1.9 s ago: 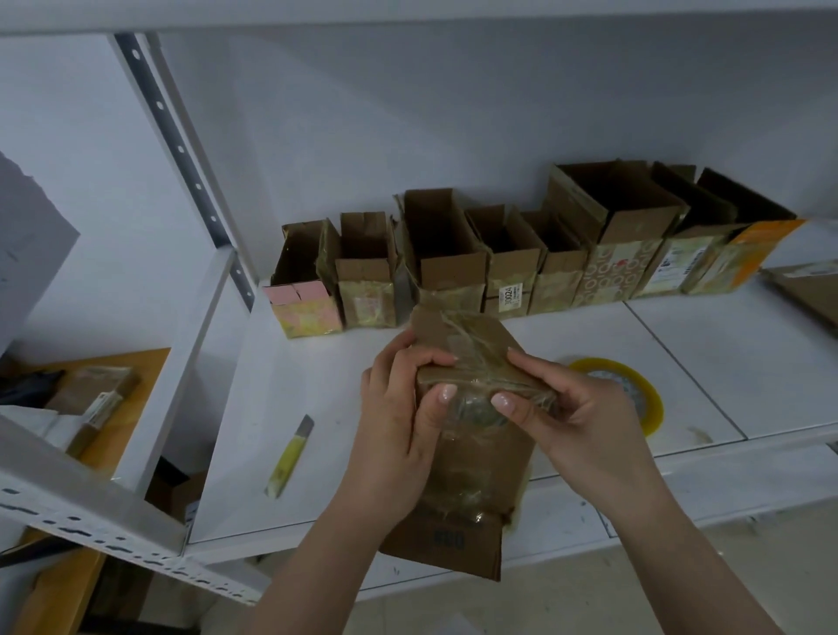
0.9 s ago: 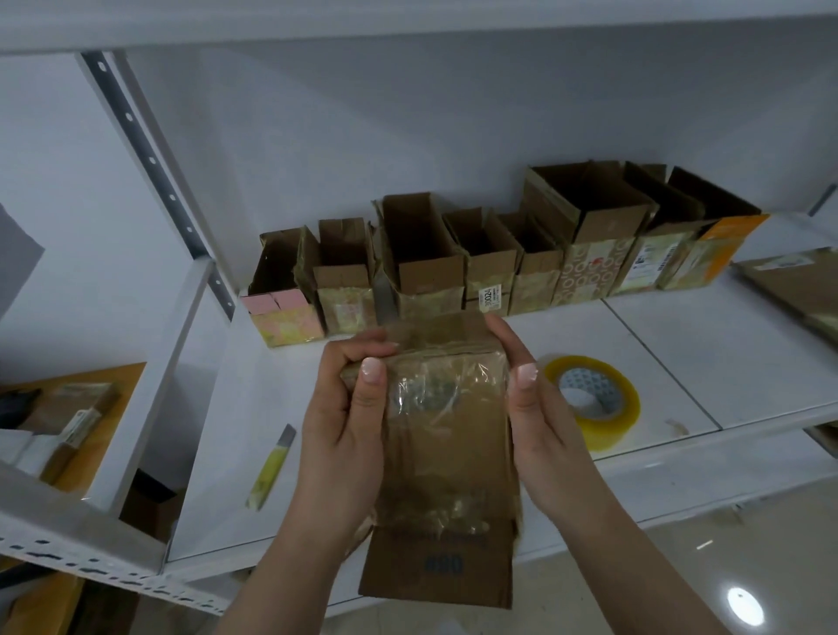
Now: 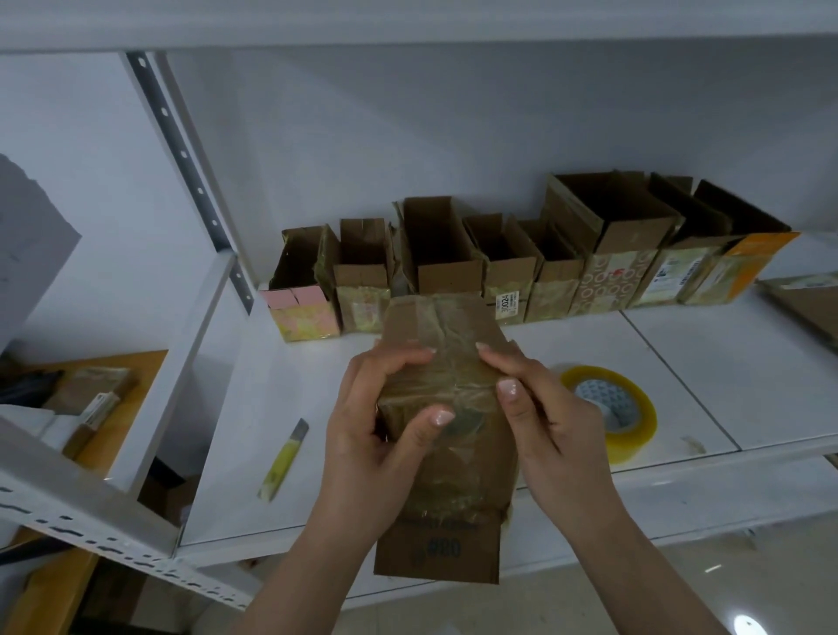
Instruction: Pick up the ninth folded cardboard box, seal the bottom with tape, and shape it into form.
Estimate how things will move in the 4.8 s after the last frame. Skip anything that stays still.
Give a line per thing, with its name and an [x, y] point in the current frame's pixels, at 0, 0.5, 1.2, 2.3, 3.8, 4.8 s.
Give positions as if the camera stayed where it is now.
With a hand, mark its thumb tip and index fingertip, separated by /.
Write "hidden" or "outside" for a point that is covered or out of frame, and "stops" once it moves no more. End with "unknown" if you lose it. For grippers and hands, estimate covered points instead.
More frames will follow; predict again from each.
small brown cardboard box: [448, 426] [440, 407] [436, 403] [474, 374] [439, 411] outside
left hand: [442, 391]/[434, 357] [455, 429]/[451, 401] [420, 420]/[427, 371] [378, 393]/[386, 362] [420, 410]/[378, 413] [837, 372]/[820, 457]
right hand: [510, 373]/[484, 342] [473, 422]/[476, 376] [521, 397]/[507, 358] [534, 401]/[532, 378] [509, 400]/[551, 443] outside

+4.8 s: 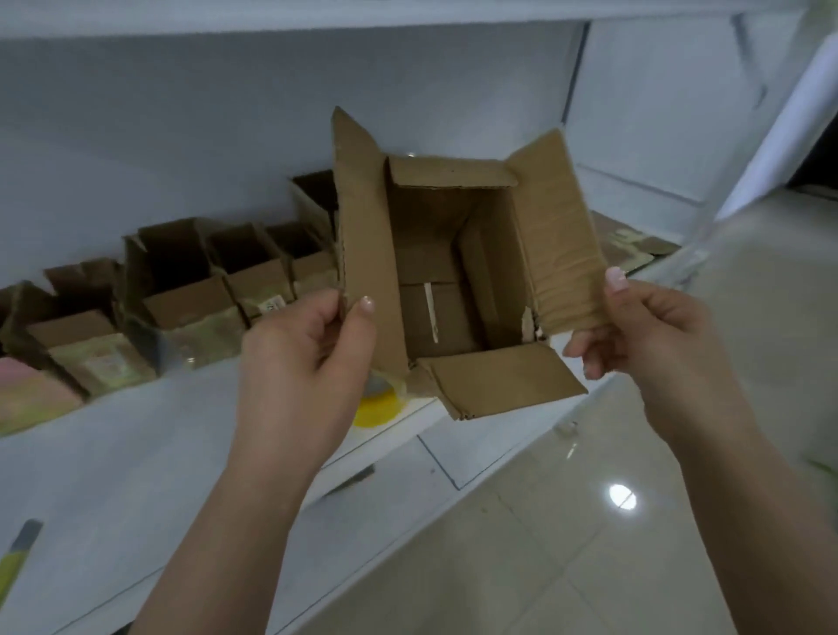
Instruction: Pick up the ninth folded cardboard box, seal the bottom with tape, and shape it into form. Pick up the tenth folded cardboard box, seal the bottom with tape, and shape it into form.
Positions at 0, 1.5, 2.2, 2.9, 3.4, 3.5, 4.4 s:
small brown cardboard box: [452, 275] [592, 172] [538, 140] [500, 192] [500, 184] stops
large cardboard box with barcode label: [631, 245] [631, 245] [631, 245] [631, 245] [631, 245] [631, 245] [645, 219]
left hand: [363, 296]/[346, 366] [547, 178]/[541, 199] [457, 207]/[460, 211] [453, 207]/[460, 210] [467, 199]/[460, 186] [482, 200]/[476, 185] [542, 240]/[525, 224]
right hand: [609, 267]/[577, 321] [618, 198]/[614, 210] [554, 140]/[560, 148] [516, 181]/[509, 180] [533, 160]/[520, 193] [541, 163]/[531, 195] [605, 237]/[607, 236]

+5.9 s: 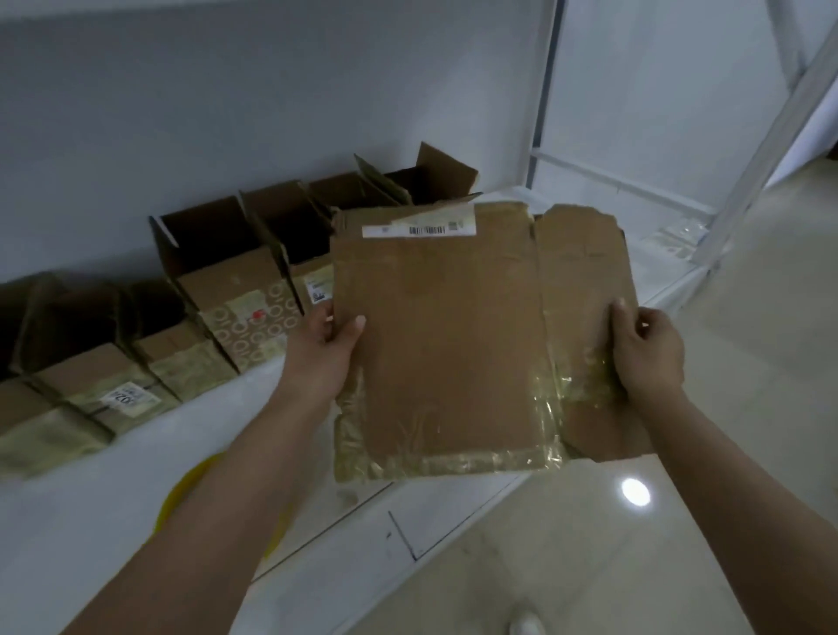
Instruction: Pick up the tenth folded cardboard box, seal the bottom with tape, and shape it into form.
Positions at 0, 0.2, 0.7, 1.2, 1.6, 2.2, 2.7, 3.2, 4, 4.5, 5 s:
large cardboard box with barcode label: [478, 338] [398, 327] [7, 576] outside outside outside outside outside outside outside outside
yellow packing tape roll: [216, 504] [216, 504] [216, 504] [216, 504] [216, 504] [216, 504] [216, 504] [216, 504] [216, 504] [225, 514] [243, 515]
left hand: [357, 311]/[351, 299] [243, 330]/[240, 311] outside outside outside outside outside outside outside outside outside
right hand: [621, 298]/[625, 316] [575, 274]/[575, 289] [259, 467]/[357, 357] outside [43, 451]/outside outside outside outside outside [167, 611]/[209, 528] [206, 563]/[233, 523]

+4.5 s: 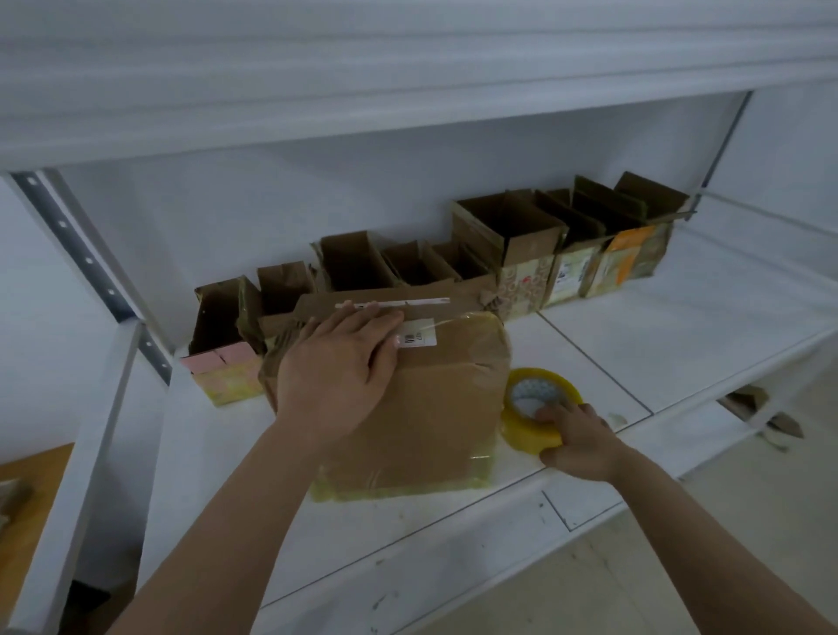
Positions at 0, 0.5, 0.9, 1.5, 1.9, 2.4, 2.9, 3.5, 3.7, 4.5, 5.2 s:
large cardboard box with barcode label: [406, 395] [401, 396] [405, 400] [393, 406] [393, 406] [393, 406] [393, 406] [396, 406] [395, 407] [382, 406] [387, 405]
yellow packing tape roll: [540, 408] [553, 412] [532, 312] [384, 328] [433, 284] [376, 274] [365, 280] [357, 288] [358, 288] [352, 272] [464, 270]
left hand: [394, 333]/[398, 314] [389, 332]/[396, 300] [407, 343]/[405, 283] [325, 268]/[354, 267] [295, 261]/[325, 278] [260, 271]/[295, 298] [200, 298]/[249, 307] [287, 379]/[312, 384] [293, 375]/[319, 383] [352, 342]/[331, 281] [405, 330]/[361, 259]
right hand: [535, 453]/[534, 414] [557, 428]/[562, 410] [520, 293]/[517, 296] [412, 331]/[413, 327] [399, 224]/[407, 252] [360, 203]/[368, 233] [315, 220]/[348, 252] [292, 224]/[348, 252] [295, 218]/[354, 255] [378, 209]/[361, 248] [404, 178]/[435, 241]

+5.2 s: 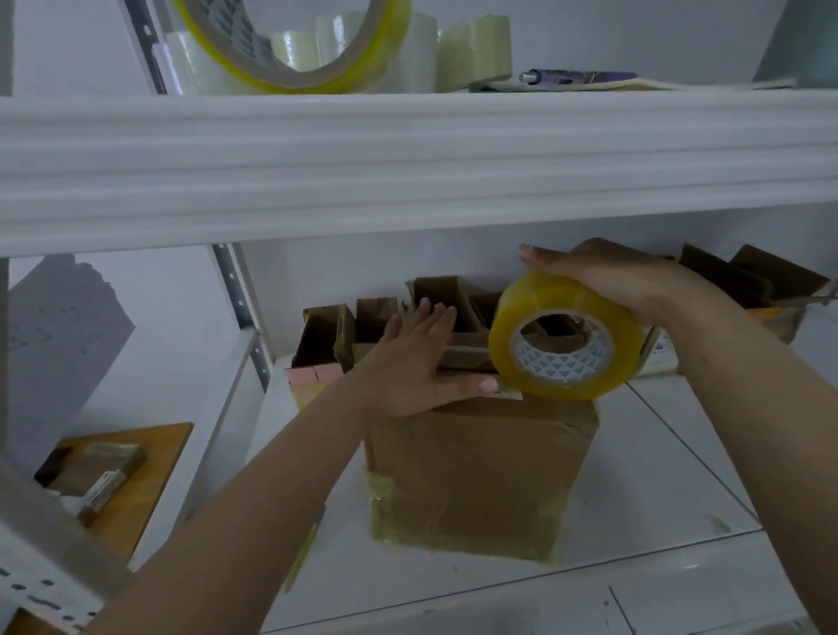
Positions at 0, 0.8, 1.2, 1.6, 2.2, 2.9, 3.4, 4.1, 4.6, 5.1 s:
large cardboard box with barcode label: [471, 452] [484, 451] [489, 448] [498, 449] [480, 441] [466, 442] [466, 442] [466, 442] [466, 442] [504, 437]
yellow packing tape roll: [564, 336] [614, 332] [685, 401] [653, 429] [633, 453] [632, 447] [609, 453] [608, 461] [613, 466] [630, 509]
yellow utility knife: [304, 553] hidden hidden hidden hidden hidden [307, 531] [496, 488] [571, 356] [598, 376]
left hand: [494, 382]/[457, 307] [517, 427]/[480, 333] [514, 428]/[483, 337] [547, 413]/[500, 328] [564, 440]/[569, 361] [356, 368]/[368, 352] [293, 540]/[301, 501] [498, 465]/[492, 506] [557, 341]/[552, 381] [576, 370]/[561, 400]
right hand: [516, 245]/[532, 301] [622, 264]/[602, 264] [668, 335]/[658, 359] [653, 372]/[632, 390] [640, 393]/[617, 416] [613, 385]/[601, 399] [595, 395]/[581, 406] [601, 404]/[581, 413] [621, 414]/[599, 424] [614, 441]/[588, 450]

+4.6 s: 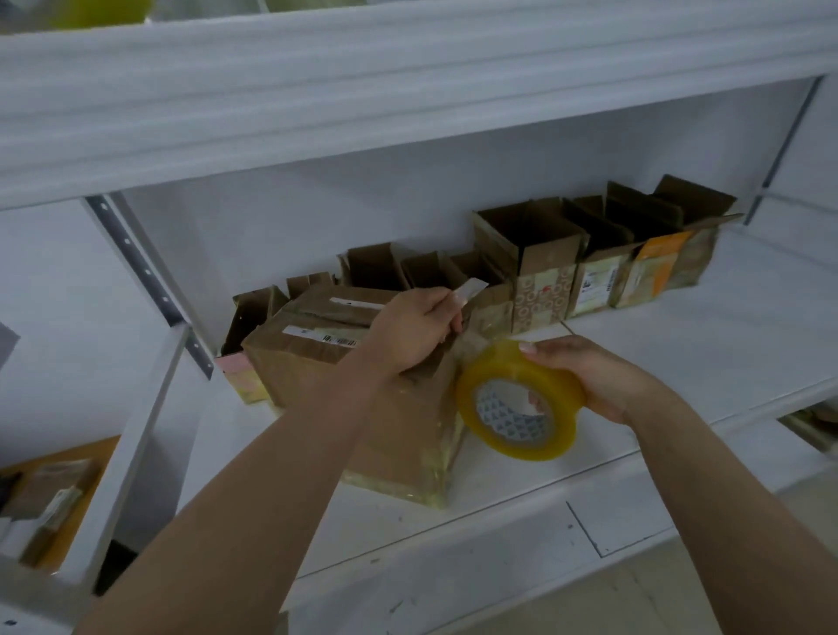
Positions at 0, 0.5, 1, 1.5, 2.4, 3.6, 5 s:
large cardboard box with barcode label: [367, 393] [396, 389] [397, 372] [388, 380] [367, 405] stops
yellow packing tape roll: [517, 401] [541, 437] [545, 451] [519, 474] [549, 431] [533, 431] [517, 427]
yellow utility knife: [452, 301] [471, 319] hidden hidden hidden [354, 340] [229, 423]
left hand: [457, 291]/[455, 330] [476, 316]/[462, 346] [467, 344]/[453, 357] [485, 329]/[459, 311] [408, 430]/[415, 367] [407, 344]/[383, 372] [261, 403]/[272, 443]
right hand: [518, 351]/[505, 364] [522, 378]/[502, 390] [518, 373]/[499, 389] [505, 396]/[490, 411] [529, 350]/[510, 369] [550, 354]/[491, 339] [435, 369]/[471, 377]

